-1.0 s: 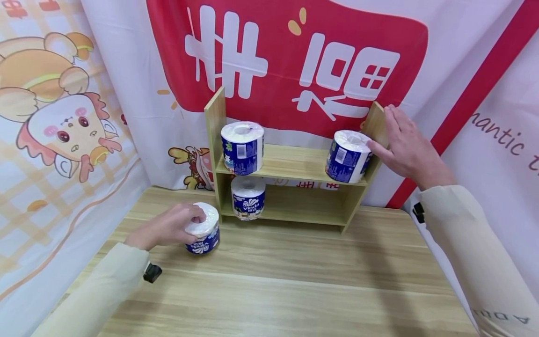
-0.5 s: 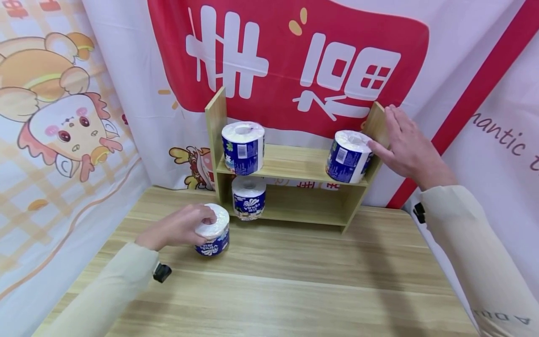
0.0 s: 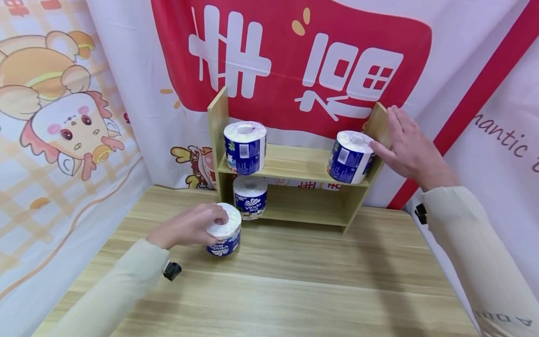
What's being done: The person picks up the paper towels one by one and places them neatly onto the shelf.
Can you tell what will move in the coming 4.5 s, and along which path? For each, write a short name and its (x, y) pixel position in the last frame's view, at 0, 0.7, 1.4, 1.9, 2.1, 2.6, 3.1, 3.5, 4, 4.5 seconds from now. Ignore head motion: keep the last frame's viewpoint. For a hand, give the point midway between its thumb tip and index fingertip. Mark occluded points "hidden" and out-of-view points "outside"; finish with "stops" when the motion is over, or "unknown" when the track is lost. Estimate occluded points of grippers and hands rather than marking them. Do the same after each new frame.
blue and white paper towel roll: (223, 231) (241, 234) (261, 239) (272, 242) (277, 242) (290, 239) (298, 234) (303, 228) (310, 221) (314, 216)
left hand: (218, 232) (235, 234) (255, 242) (266, 244) (271, 245) (284, 241) (292, 235) (297, 229) (305, 223) (309, 217)

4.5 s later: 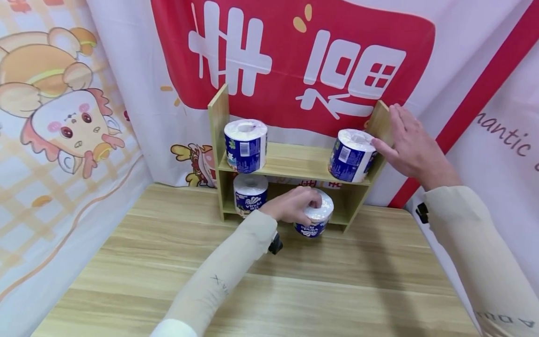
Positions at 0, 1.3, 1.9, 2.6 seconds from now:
blue and white paper towel roll: (314, 214) (324, 205) stops
left hand: (310, 215) (321, 207) (321, 203) (323, 202)

